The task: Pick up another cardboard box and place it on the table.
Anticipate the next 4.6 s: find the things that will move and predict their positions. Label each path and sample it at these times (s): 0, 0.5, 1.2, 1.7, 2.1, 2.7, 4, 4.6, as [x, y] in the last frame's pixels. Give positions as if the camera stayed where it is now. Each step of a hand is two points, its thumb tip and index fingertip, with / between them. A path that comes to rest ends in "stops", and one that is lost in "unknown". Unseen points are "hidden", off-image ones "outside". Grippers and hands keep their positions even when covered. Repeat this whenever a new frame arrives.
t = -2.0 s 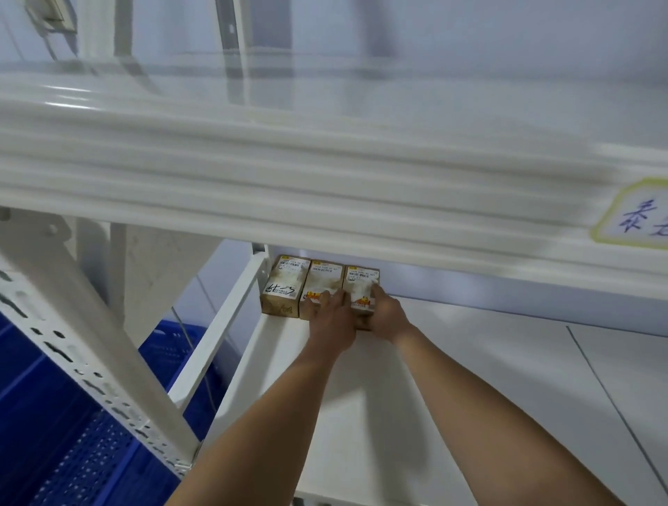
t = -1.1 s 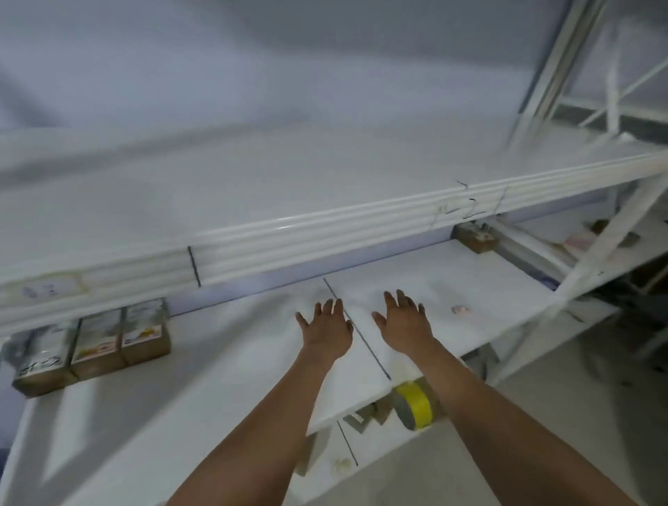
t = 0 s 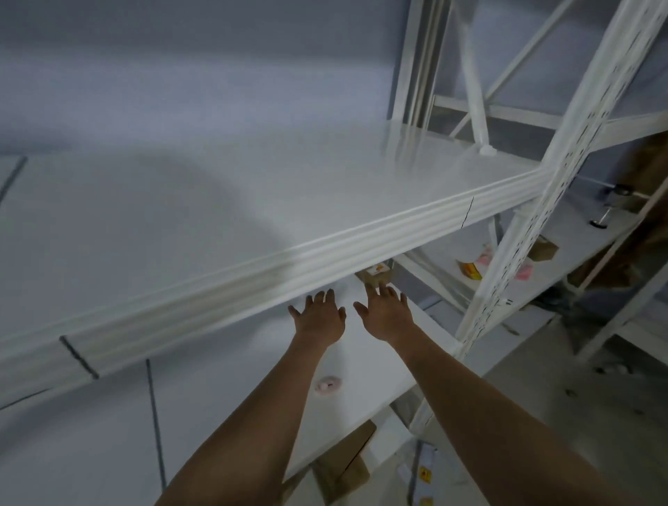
brown taped cardboard box: [376, 274] [376, 274] [366, 263] [364, 268] [359, 296] [308, 346] [277, 414] [277, 416]
small pink cutter: [328, 385] [328, 385] [328, 385] [328, 385] [328, 385] [328, 385] [310, 367] [321, 373]
left hand: [341, 308]/[328, 289] [369, 283]/[354, 273] [356, 296]/[342, 285] [355, 293]/[340, 284] [347, 296]/[338, 299] [288, 348]/[301, 345] [255, 409]/[237, 413] outside
right hand: [357, 304]/[368, 282] [384, 277]/[388, 262] [363, 269]/[361, 256] [360, 274]/[360, 259] [354, 277]/[351, 279] [320, 331]/[311, 343] [308, 367]/[313, 362] [321, 376]/[329, 375]

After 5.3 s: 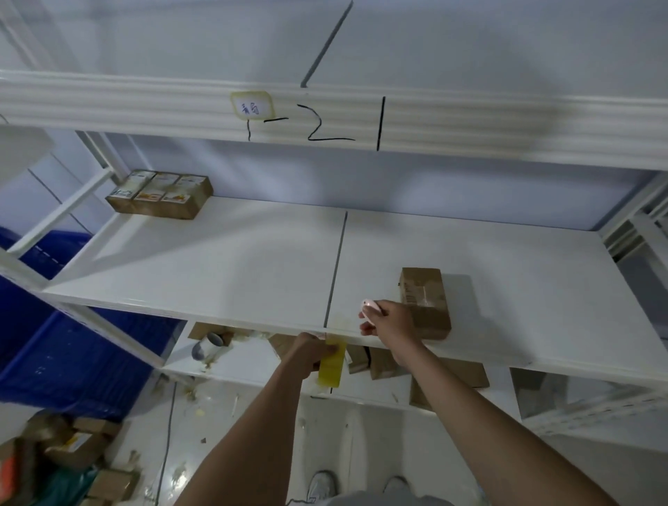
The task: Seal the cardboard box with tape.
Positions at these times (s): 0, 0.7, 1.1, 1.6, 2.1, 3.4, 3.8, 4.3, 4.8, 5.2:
yellow tape roll: [332, 362] [334, 365] [334, 364] [334, 364] [334, 366] [331, 378] [331, 381] [326, 405] [319, 417] [319, 419]
small pink cutter: [371, 310] [355, 318] [354, 319] [360, 329] [364, 337] [372, 316] [363, 320] [360, 330] [346, 346] [345, 348]
left hand: [339, 349]/[330, 349] [341, 346]/[330, 348] [339, 346]/[330, 346] [340, 347]/[331, 348] [339, 346]/[328, 350] [345, 362]/[342, 355] [340, 371]/[336, 360] [330, 385]/[332, 379] [330, 386]/[325, 389] [330, 399]/[327, 394]
right hand: [367, 307]/[362, 311] [358, 314]/[350, 317] [350, 313]/[353, 310] [358, 329]/[360, 327] [361, 335]/[358, 333] [369, 317]/[363, 321] [362, 319]/[355, 323] [359, 332]/[352, 341] [340, 345]/[336, 353] [342, 348]/[336, 354]

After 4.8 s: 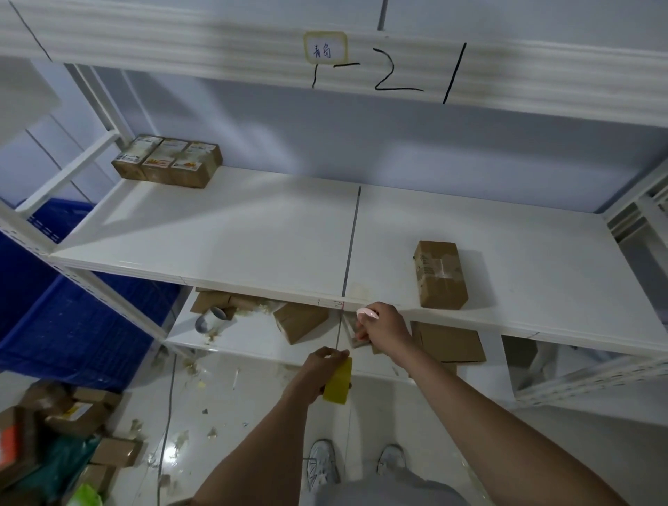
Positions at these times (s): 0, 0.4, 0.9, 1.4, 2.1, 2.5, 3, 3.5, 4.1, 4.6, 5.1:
yellow tape roll: [338, 380] [339, 381] [330, 393] [330, 395] [335, 398] [340, 396] [339, 399] [339, 399] [304, 433] [322, 345] [323, 344]
small pink cutter: [367, 313] [366, 315] [351, 333] [342, 347] [347, 353] [381, 346] [367, 332] [358, 337] [387, 311] [375, 332] hidden
left hand: [350, 351]/[343, 355] [351, 362]/[346, 358] [341, 361]/[339, 367] [334, 359]/[337, 371] [343, 367]/[341, 375] [345, 364]/[346, 373] [339, 364]/[346, 375] [337, 363]/[346, 375] [315, 401]/[312, 407] [321, 310]/[324, 319] [327, 308]/[328, 316]
right hand: [361, 312]/[357, 319] [363, 315]/[357, 320] [349, 335]/[345, 337] [338, 347]/[336, 347] [345, 354]/[347, 355] [377, 348]/[375, 353] [345, 343]/[356, 340] [333, 349]/[342, 346] [357, 318]/[371, 315] [349, 339]/[361, 339] [340, 351]/[347, 353]

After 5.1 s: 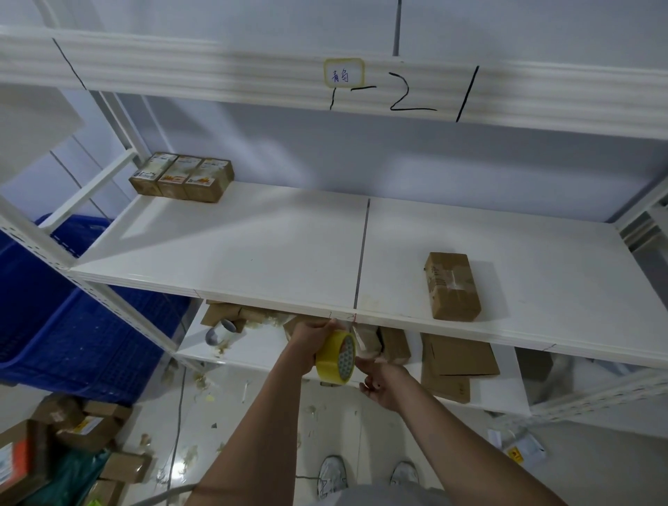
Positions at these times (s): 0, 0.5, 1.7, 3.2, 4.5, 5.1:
yellow tape roll: [336, 357] [334, 323] [458, 270] [305, 329] [303, 330] [308, 323]
left hand: [339, 321]/[341, 329] [335, 289]/[343, 300] [443, 235]/[454, 246] [316, 309]/[312, 302] [319, 319]/[308, 319] [355, 339]/[358, 339]
right hand: [353, 365]/[360, 366] [354, 373]/[361, 377] [519, 307]/[525, 311] [318, 295]/[318, 295] [342, 282]/[350, 289] [378, 335]/[376, 332]

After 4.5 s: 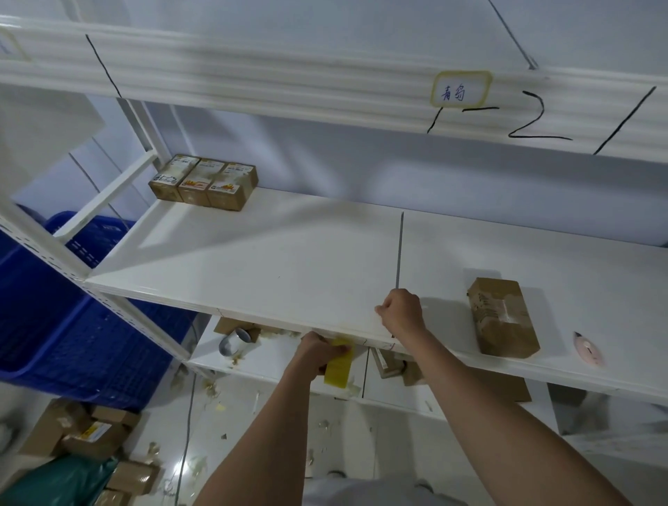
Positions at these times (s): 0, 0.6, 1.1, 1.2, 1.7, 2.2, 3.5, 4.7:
left hand: [355, 349]/[340, 346] [395, 372]/[400, 375] [406, 366]/[404, 366] [409, 365]/[402, 367] [418, 361]/[408, 367] [419, 343]/[414, 356] [405, 320]/[413, 335] [496, 297]/[491, 301]
right hand: [379, 307]/[387, 315] [417, 367]/[415, 363] [408, 367]/[409, 364] [407, 371]/[406, 368] [414, 371]/[413, 368] [420, 364]/[422, 356] [444, 299]/[449, 296] [571, 317]/[560, 301]

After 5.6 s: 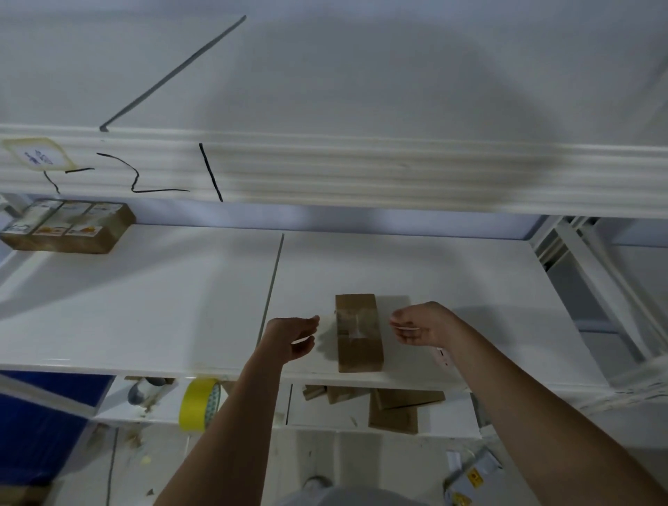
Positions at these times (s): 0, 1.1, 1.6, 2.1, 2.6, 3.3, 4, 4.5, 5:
brown taped cardboard box: [359, 332] [359, 332] [359, 332] [355, 335] [355, 335] [365, 319] [346, 338] [341, 336] [338, 338]
left hand: [324, 321]/[318, 327] [338, 336]/[329, 345] [326, 330]/[329, 333] [334, 329]/[330, 336] [341, 338]/[331, 342] [355, 319]/[345, 327] [312, 340]/[318, 335] [209, 358]/[212, 366] [195, 381]/[188, 396]
right hand: [390, 321]/[391, 320] [381, 338]/[383, 334] [390, 328]/[387, 333] [379, 332]/[381, 331] [376, 336]/[382, 337] [367, 320]/[383, 323] [349, 332]/[365, 339] [316, 334]/[332, 326] [215, 382]/[224, 382]

